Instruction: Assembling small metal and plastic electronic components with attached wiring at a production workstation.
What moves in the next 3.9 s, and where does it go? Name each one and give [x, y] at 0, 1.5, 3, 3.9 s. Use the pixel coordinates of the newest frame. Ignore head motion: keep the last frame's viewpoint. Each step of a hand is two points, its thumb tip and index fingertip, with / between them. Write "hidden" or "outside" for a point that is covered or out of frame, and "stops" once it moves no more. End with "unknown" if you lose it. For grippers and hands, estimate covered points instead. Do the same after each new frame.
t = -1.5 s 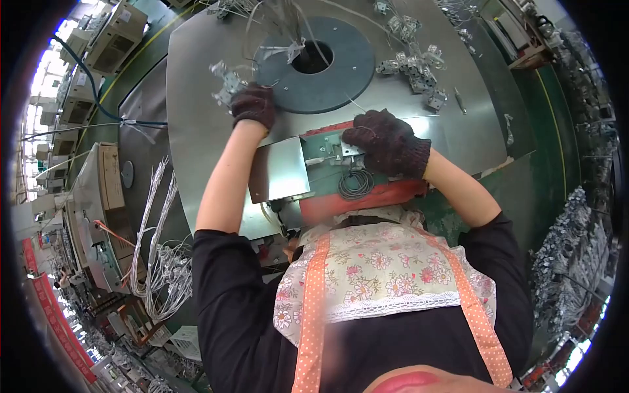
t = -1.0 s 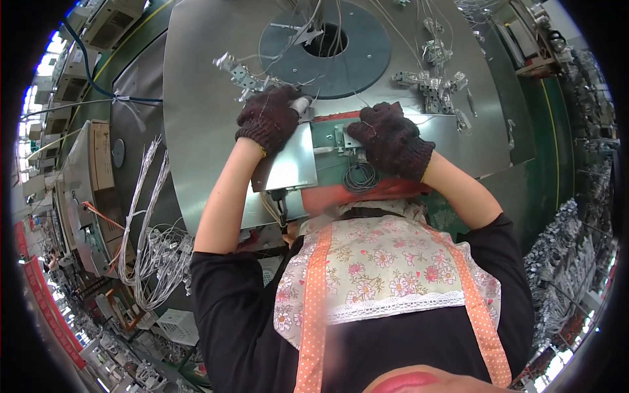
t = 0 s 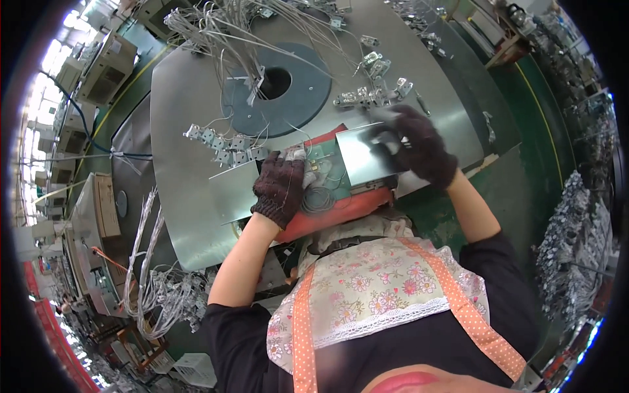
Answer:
metal thermostat with thin wire: hidden [458, 228] [369, 154] [372, 157]
left hand: [312, 175]/[299, 151] [310, 176]/[299, 153] [308, 176]/[296, 151] [310, 147]/[301, 135]
right hand: [384, 146]/[376, 127] [474, 260]/[440, 242] [385, 169]/[349, 131] [386, 173]/[362, 142]

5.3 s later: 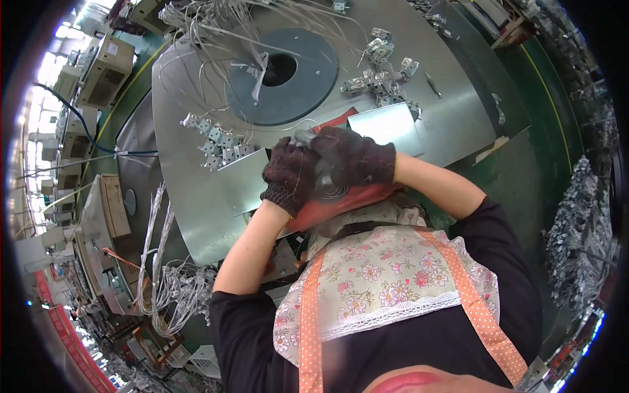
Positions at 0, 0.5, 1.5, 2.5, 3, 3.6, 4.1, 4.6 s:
left hand: [319, 165]/[318, 146] [321, 165]/[307, 139] [320, 166]/[306, 140] [321, 165]/[309, 139] [325, 165]/[312, 139] [325, 170]/[310, 143] [324, 171]/[314, 146] [273, 136]/[269, 127]
right hand: [325, 171]/[309, 146] [389, 86]/[380, 69] [377, 99]/[371, 81] [368, 59]/[374, 47] [379, 78]/[383, 63] [346, 65]/[351, 53] [355, 55]/[356, 38] [341, 65]/[318, 46]

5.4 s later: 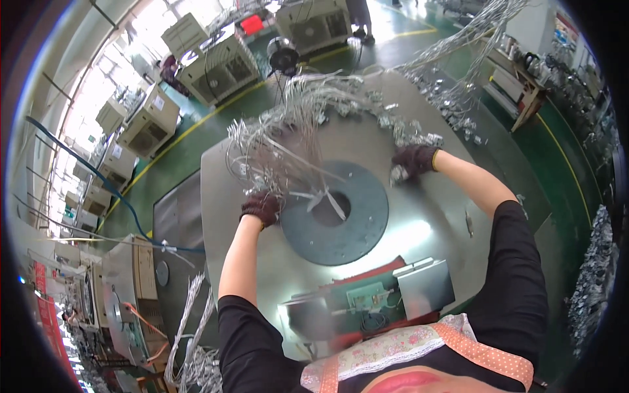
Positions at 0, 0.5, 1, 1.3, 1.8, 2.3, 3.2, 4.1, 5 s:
metal thermostat with thin wire: [399, 174] [455, 208] [468, 308] [384, 262] [367, 290] [366, 286] [359, 304] [384, 290] [358, 290]
left hand: [272, 214]/[276, 207] [273, 216]/[278, 211] [289, 229]/[287, 221] [309, 248]/[302, 238] [314, 271]/[306, 266] [316, 271]/[309, 268] [315, 270]/[305, 272] [341, 284]/[343, 278] [319, 272]/[311, 265]
right hand: [406, 169]/[394, 163] [457, 217]/[446, 215] [466, 292]/[457, 292] [380, 261]/[368, 251] [368, 301]/[355, 278] [367, 300]/[353, 271] [372, 322]/[348, 285] [386, 308]/[379, 279] [377, 295]/[363, 284]

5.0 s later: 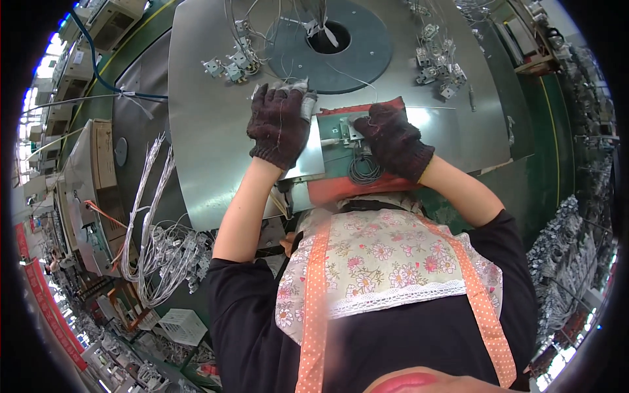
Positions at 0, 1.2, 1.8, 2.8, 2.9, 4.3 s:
metal thermostat with thin wire: [351, 131] [346, 118] stops
metal thermostat with thin wire: hidden hidden [515, 113] [460, 107] [454, 104] [447, 106]
left hand: [310, 96]/[301, 89] [363, 143]/[353, 115] stops
right hand: [372, 141]/[357, 123] [433, 93]/[434, 78] [505, 122]/[516, 104] [474, 116]/[451, 93] [463, 108]/[441, 88] [454, 126]/[436, 82]

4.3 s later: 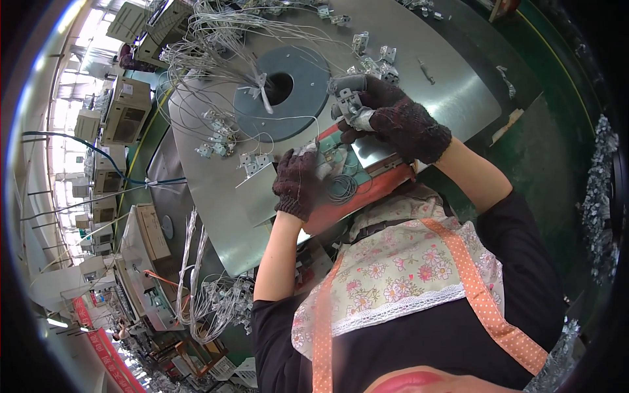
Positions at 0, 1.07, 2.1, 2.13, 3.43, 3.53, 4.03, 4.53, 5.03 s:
metal thermostat with thin wire: [349, 105] [320, 156] [313, 149] [315, 152] [307, 154] [310, 153] [307, 151] [306, 152] [310, 149]
left hand: [330, 167]/[316, 145] [281, 147]/[272, 140] [328, 172]/[325, 153] [327, 173]/[323, 154] [328, 172]/[314, 151] stops
right hand: [359, 120]/[335, 89] [335, 152]/[321, 148] [334, 173]/[310, 155] [337, 174]/[312, 155] [422, 51]/[404, 42] [444, 38]/[424, 29] [410, 58]/[401, 49] [391, 92]/[363, 74] [422, 69]/[412, 66]

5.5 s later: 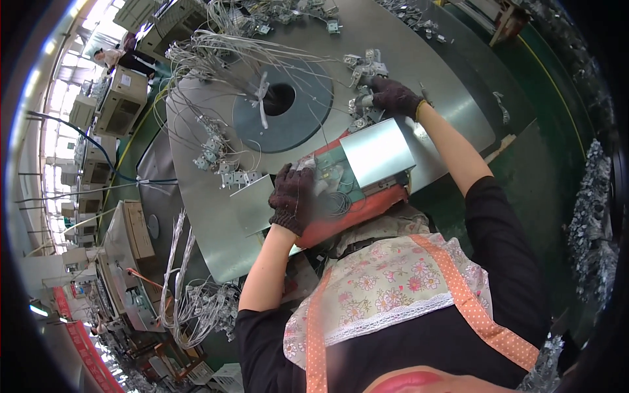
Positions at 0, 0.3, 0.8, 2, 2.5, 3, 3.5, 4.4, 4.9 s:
metal thermostat with thin wire: hidden hidden [473, 98] [347, 153] [352, 151] [330, 160] [335, 158] [332, 167] [333, 173]
left hand: [324, 184]/[312, 162] [330, 182]/[317, 159] [327, 182]/[313, 159] [325, 183]/[315, 160] [329, 180]/[317, 159] [335, 185]/[332, 170] [335, 182]/[322, 170] [336, 185]/[321, 163] [286, 154]/[282, 145]
right hand: [367, 97]/[367, 89] [375, 91]/[371, 76] [476, 98]/[478, 70] [354, 164]/[332, 134] [350, 160]/[339, 134] [352, 172]/[324, 135] [350, 179]/[328, 136] [346, 181]/[325, 144] [337, 191]/[327, 163]

